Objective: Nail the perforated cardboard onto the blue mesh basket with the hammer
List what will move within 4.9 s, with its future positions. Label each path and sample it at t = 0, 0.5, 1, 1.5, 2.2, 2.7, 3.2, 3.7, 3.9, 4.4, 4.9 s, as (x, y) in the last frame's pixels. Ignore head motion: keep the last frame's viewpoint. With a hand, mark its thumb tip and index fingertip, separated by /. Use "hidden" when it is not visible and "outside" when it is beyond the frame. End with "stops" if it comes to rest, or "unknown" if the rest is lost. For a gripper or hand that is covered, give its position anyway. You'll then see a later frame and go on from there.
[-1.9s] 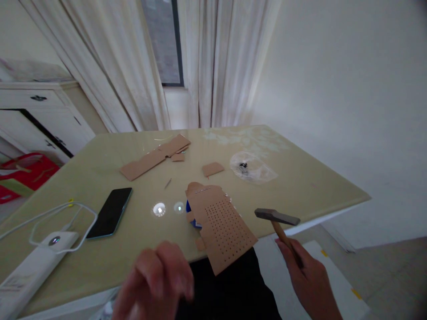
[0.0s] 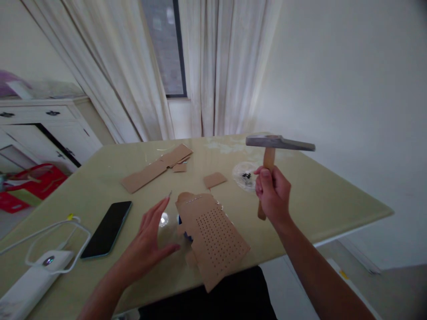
hammer with wooden handle: (269, 163) (241, 154) stops
perforated cardboard sheet: (212, 236) (215, 243) (209, 241) stops
small metal nail: (169, 195) (169, 195) (169, 195) (169, 195) (169, 195) (169, 195) (169, 195) (171, 195) (170, 196) (202, 181) (204, 188)
left hand: (176, 238)/(169, 200) (189, 241)/(209, 230) (181, 241)/(199, 227) unknown
right hand: (262, 168)/(255, 175) (236, 161)/(232, 166) (239, 164)/(235, 168) (239, 164)/(236, 168) (239, 165)/(235, 169) (239, 164)/(235, 169) stops

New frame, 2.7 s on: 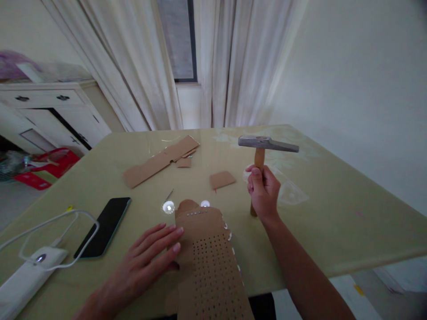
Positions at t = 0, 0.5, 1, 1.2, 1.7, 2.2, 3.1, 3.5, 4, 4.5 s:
hammer with wooden handle: (259, 161) (260, 160) (259, 159) (259, 160) (260, 159) (260, 157) (258, 158) (257, 158) (254, 160) (250, 161)
small metal nail: (170, 194) (170, 194) (173, 194) (172, 195) (205, 189) (207, 197) (209, 204) stops
left hand: (165, 254)/(181, 247) (170, 197)/(165, 198) (167, 196)/(167, 200) (166, 194)/(167, 198) (201, 184)/(204, 185) (203, 198)/(202, 194) (205, 206)/(210, 203) (205, 206)/(212, 203) (207, 207)/(211, 209) (208, 207)/(211, 209)

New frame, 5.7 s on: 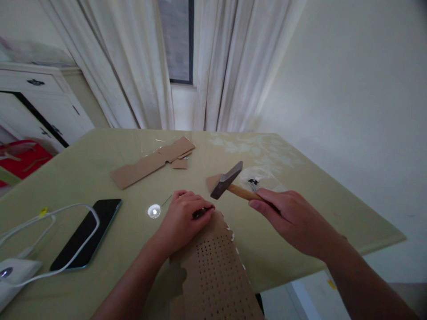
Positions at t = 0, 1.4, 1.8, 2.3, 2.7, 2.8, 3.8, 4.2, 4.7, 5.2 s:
hammer with wooden handle: (243, 193) (237, 201) (238, 201) (243, 197) (244, 197) (236, 202) (244, 199) (245, 201) (241, 205) (239, 206)
right hand: (247, 201)/(256, 212) (244, 208)/(253, 217) (244, 209)/(253, 218) (246, 208)/(256, 218) (246, 208)/(255, 218) (244, 210)/(254, 220) (247, 209)/(255, 220) (248, 210)/(254, 219) stops

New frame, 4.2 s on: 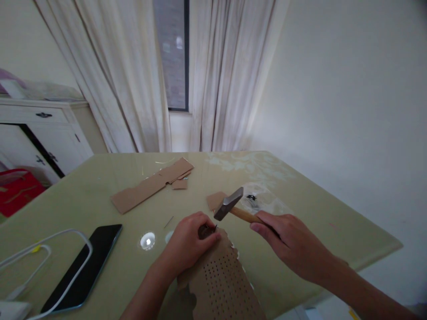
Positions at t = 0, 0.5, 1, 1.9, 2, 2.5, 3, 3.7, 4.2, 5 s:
hammer with wooden handle: (245, 215) (241, 220) (240, 221) (241, 218) (243, 218) (243, 219) (240, 223) (241, 209) (232, 223) (245, 182)
left hand: (218, 233)/(214, 233) (215, 230)/(213, 229) (219, 234)/(214, 233) (216, 229)/(216, 233) (216, 229)/(216, 233) (218, 238)/(214, 230) (217, 234)/(213, 229) (218, 234)/(214, 229) (219, 235)/(214, 221) (180, 196)/(187, 203)
right hand: (249, 224)/(256, 234) (247, 228)/(255, 238) (248, 227)/(254, 236) (248, 225)/(253, 233) (248, 225)/(253, 231) (250, 227)/(258, 235) (248, 229)/(257, 237) (244, 221)/(256, 230) (240, 228)/(251, 236) (243, 190)/(239, 196)

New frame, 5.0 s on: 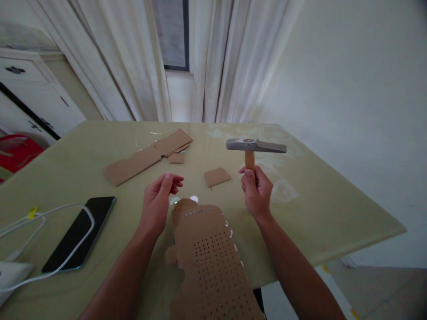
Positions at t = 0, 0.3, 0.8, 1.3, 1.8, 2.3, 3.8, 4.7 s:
hammer with wooden handle: (250, 161) (274, 162) (279, 163) (235, 160) (238, 164) (262, 157) stops
small metal nail: (164, 197) (164, 197) (164, 197) (166, 193) (167, 190) (180, 185) (214, 203) (213, 203)
left hand: (172, 173)/(182, 180) (176, 175)/(184, 182) (169, 188)/(161, 186) (167, 193)/(164, 197) (166, 189)/(165, 191) (176, 179)/(171, 177) (213, 198)/(216, 204) (212, 198)/(215, 205)
right hand: (247, 170)/(241, 175) (268, 169)/(257, 174) (261, 167)/(259, 173) (231, 174)/(239, 186) (234, 171)/(246, 184) (250, 167)/(252, 185) (246, 170)/(250, 186) (246, 169)/(250, 186)

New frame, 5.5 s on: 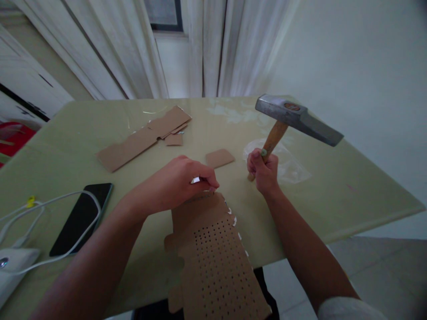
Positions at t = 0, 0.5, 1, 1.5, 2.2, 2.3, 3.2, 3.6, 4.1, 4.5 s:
hammer with wooden handle: (274, 137) (274, 137) (274, 137) (273, 137) (271, 138) (271, 138) (268, 137) (263, 143) (267, 155) (257, 175)
right hand: (253, 150)/(256, 168) (252, 150)/(256, 169) (252, 150)/(255, 168) (252, 150)/(256, 168) (251, 150)/(255, 168) (251, 151)/(255, 168) (250, 151)/(254, 168) (249, 153)/(250, 163) (269, 170)/(278, 184) (262, 193)/(281, 206)

